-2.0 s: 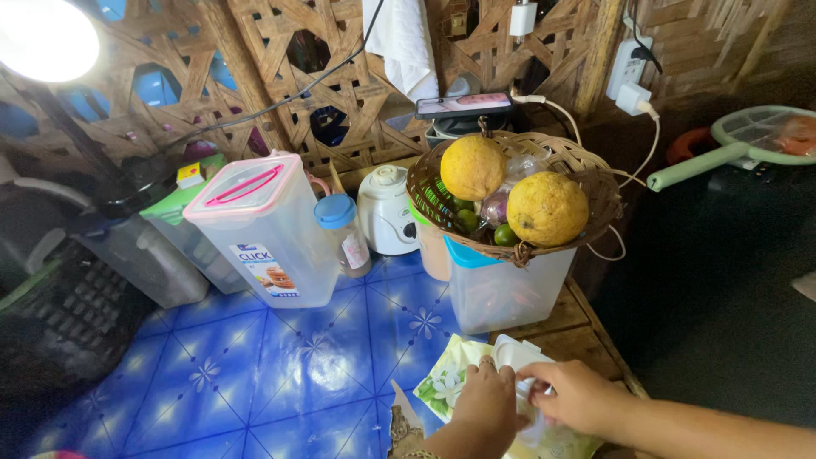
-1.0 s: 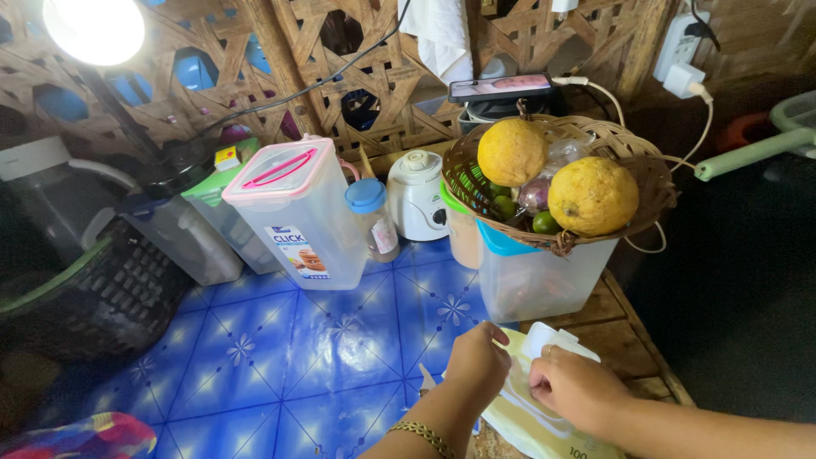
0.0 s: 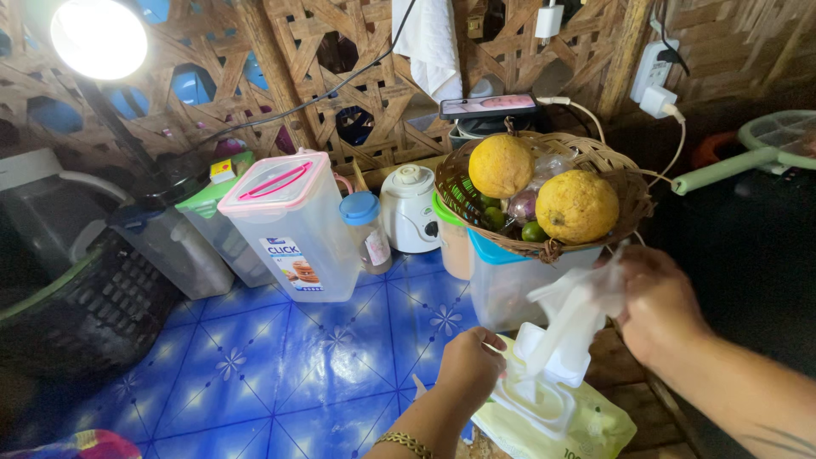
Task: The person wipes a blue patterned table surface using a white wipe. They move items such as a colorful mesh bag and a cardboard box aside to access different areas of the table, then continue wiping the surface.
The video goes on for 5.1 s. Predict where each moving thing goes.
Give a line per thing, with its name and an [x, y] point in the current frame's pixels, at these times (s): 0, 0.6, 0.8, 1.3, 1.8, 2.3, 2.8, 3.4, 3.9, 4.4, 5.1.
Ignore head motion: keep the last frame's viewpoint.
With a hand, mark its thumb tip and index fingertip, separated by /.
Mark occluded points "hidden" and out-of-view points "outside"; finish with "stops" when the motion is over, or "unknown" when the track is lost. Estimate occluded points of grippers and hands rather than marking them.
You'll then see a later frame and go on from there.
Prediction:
green wet wipes pack: [542, 405] [543, 406] [542, 406] [546, 406] [549, 394] [529, 394] [528, 398] [502, 384] [256, 183] [249, 175] [249, 175]
white wipe: [576, 310] [661, 386] [629, 375] [620, 374] [617, 369] [586, 403] [596, 412] [604, 397] [455, 330] [437, 288] [406, 280]
left hand: [500, 364]/[500, 350] [510, 359]/[516, 348] [508, 372]/[537, 368] [522, 407]/[514, 403] [560, 439]/[548, 411] [458, 352]/[457, 359] [473, 382]/[453, 368] [465, 356]/[474, 361] [178, 188]/[210, 180] [354, 221]/[369, 229] [382, 240]/[389, 241]
right hand: [615, 269]/[613, 248] [572, 322]/[579, 323] [553, 343]/[559, 334] [544, 355]/[549, 353] [545, 354]/[545, 344] [526, 393]/[533, 391] [532, 395]/[535, 388] [547, 372]/[554, 370] [410, 271]/[407, 288] [415, 234]/[401, 232] [428, 239]/[425, 249]

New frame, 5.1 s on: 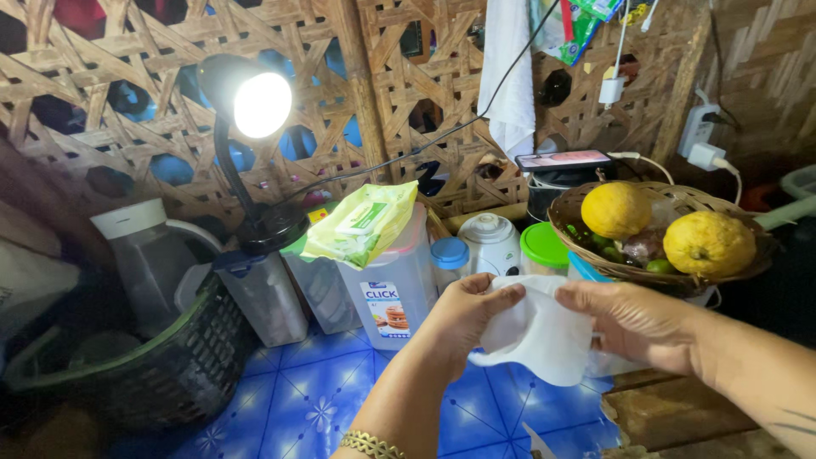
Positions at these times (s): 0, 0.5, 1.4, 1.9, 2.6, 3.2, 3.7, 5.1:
white wipe: [538, 329] [551, 326] [520, 355] [501, 398] [536, 398] [653, 435] [630, 423] [493, 359]
left hand: [518, 289]/[514, 289] [502, 277]/[528, 293] [493, 345]/[492, 316] [477, 349]/[495, 332] [481, 388]/[474, 358] [606, 428]/[591, 400] [586, 422]/[570, 401] [411, 441]/[383, 390]
right hand: [565, 288]/[545, 298] [606, 324]/[595, 328] [565, 349]/[563, 342] [485, 392]/[472, 341] [530, 380]/[507, 368] [648, 420]/[621, 408] [617, 402]/[602, 409] [488, 382]/[483, 357]

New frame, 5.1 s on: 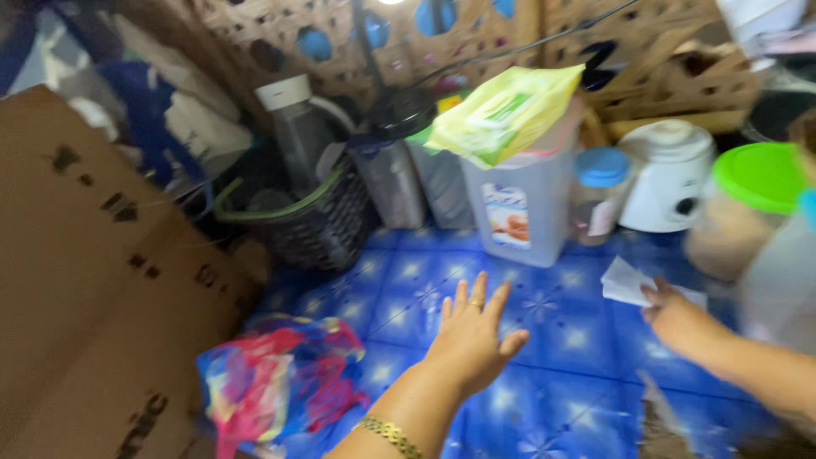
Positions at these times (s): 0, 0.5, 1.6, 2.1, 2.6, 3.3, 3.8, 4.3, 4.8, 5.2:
white wipe: [637, 286] [650, 284] [527, 300] [450, 407] [465, 429] [542, 402] [721, 365] [614, 279] [599, 280] [605, 291]
left hand: [524, 336]/[503, 284] [473, 342]/[457, 297] [396, 336]/[404, 286] [385, 360]/[400, 309] [392, 395]/[396, 339] [494, 400]/[500, 341] [559, 349]/[540, 302] [553, 331]/[532, 281] [513, 351]/[486, 299] [465, 362]/[443, 310]
right hand: [623, 308]/[623, 281] [611, 302]/[620, 273] [507, 329]/[507, 314] outside/[421, 441] outside/[433, 456] outside/[526, 424] [676, 400]/[700, 357] [585, 313]/[599, 293] [569, 309]/[591, 267] [588, 328]/[588, 287]

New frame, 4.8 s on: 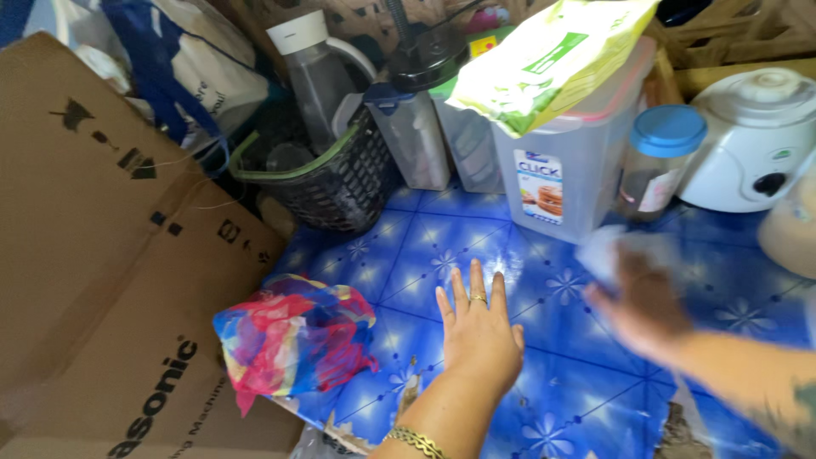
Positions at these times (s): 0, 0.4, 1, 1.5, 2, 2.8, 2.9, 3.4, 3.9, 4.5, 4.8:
white wipe: [625, 255] [631, 267] [520, 265] [466, 232] [467, 281] [594, 290] [711, 274] [635, 295] [608, 292] [717, 359] [743, 305]
left hand: [519, 329]/[494, 273] [467, 337]/[447, 281] [410, 320]/[400, 276] [397, 284]/[385, 243] [398, 276]/[394, 238] [449, 300]/[441, 249] [464, 305]/[453, 253] [550, 323]/[536, 263] [575, 324]/[558, 266] [604, 341]/[589, 282] [636, 357]/[623, 293]
right hand: [587, 285]/[618, 240] [606, 306]/[611, 262] [494, 299]/[503, 258] [448, 262]/[456, 228] [458, 329]/[455, 291] [579, 333]/[583, 293] [656, 291]/[690, 260] [612, 334]/[622, 289] [588, 343]/[590, 295] [679, 419]/[699, 355] [705, 346]/[735, 293]

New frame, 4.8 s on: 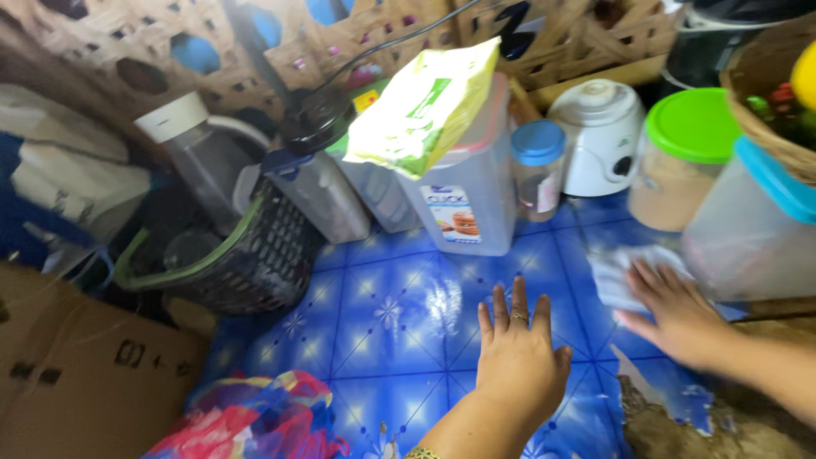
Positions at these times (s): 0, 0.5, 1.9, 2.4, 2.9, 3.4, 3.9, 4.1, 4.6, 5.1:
white wipe: [637, 275] [653, 298] [606, 269] [393, 360] [341, 351] [487, 299] [492, 339] [626, 317] outside [600, 264]
colorful mesh bag: [252, 421] [252, 421] [252, 421] [252, 421] [234, 458] [278, 407] [379, 342] [550, 341] outside [731, 390]
left hand: [566, 353]/[539, 297] [594, 353]/[564, 295] [481, 347]/[458, 297] [327, 400]/[323, 374] [254, 441]/[260, 408] [252, 346]/[261, 327] [328, 290]/[353, 270] [455, 254]/[483, 216] [746, 317]/[786, 296] [603, 420]/[605, 376]
right hand: [622, 320]/[628, 267] [633, 342]/[655, 290] [575, 298]/[580, 263] [403, 414]/[386, 367] [344, 392]/[336, 351] [470, 322]/[476, 308] [489, 328]/[474, 300] [591, 285]/[572, 266] outside [608, 252]/[584, 239]

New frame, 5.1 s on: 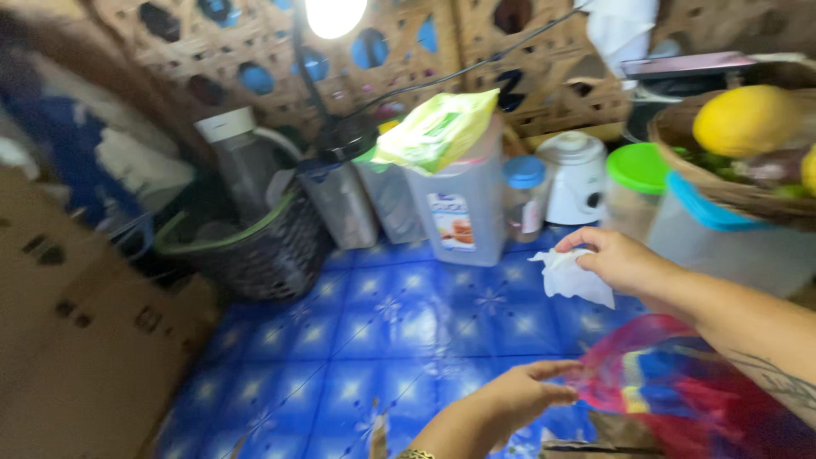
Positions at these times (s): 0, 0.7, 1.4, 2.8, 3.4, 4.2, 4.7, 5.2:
white wipe: [574, 275] [402, 351] [307, 344] [250, 321] [360, 273] [443, 308] [362, 274] [423, 322]
left hand: [572, 400]/[576, 369] [314, 409]/[288, 391] [214, 431]/[186, 422] [191, 422]/[170, 409] [238, 369]/[218, 347] [305, 331]/[292, 305] [312, 323]/[304, 295] [362, 305]/[359, 279]
right hand: [580, 265]/[561, 254] [409, 396]/[395, 364] [316, 379]/[307, 368] [250, 350]/[240, 337] [347, 301]/[344, 280] [424, 338]/[438, 306] [355, 298]/[352, 279] [416, 374]/[410, 344]

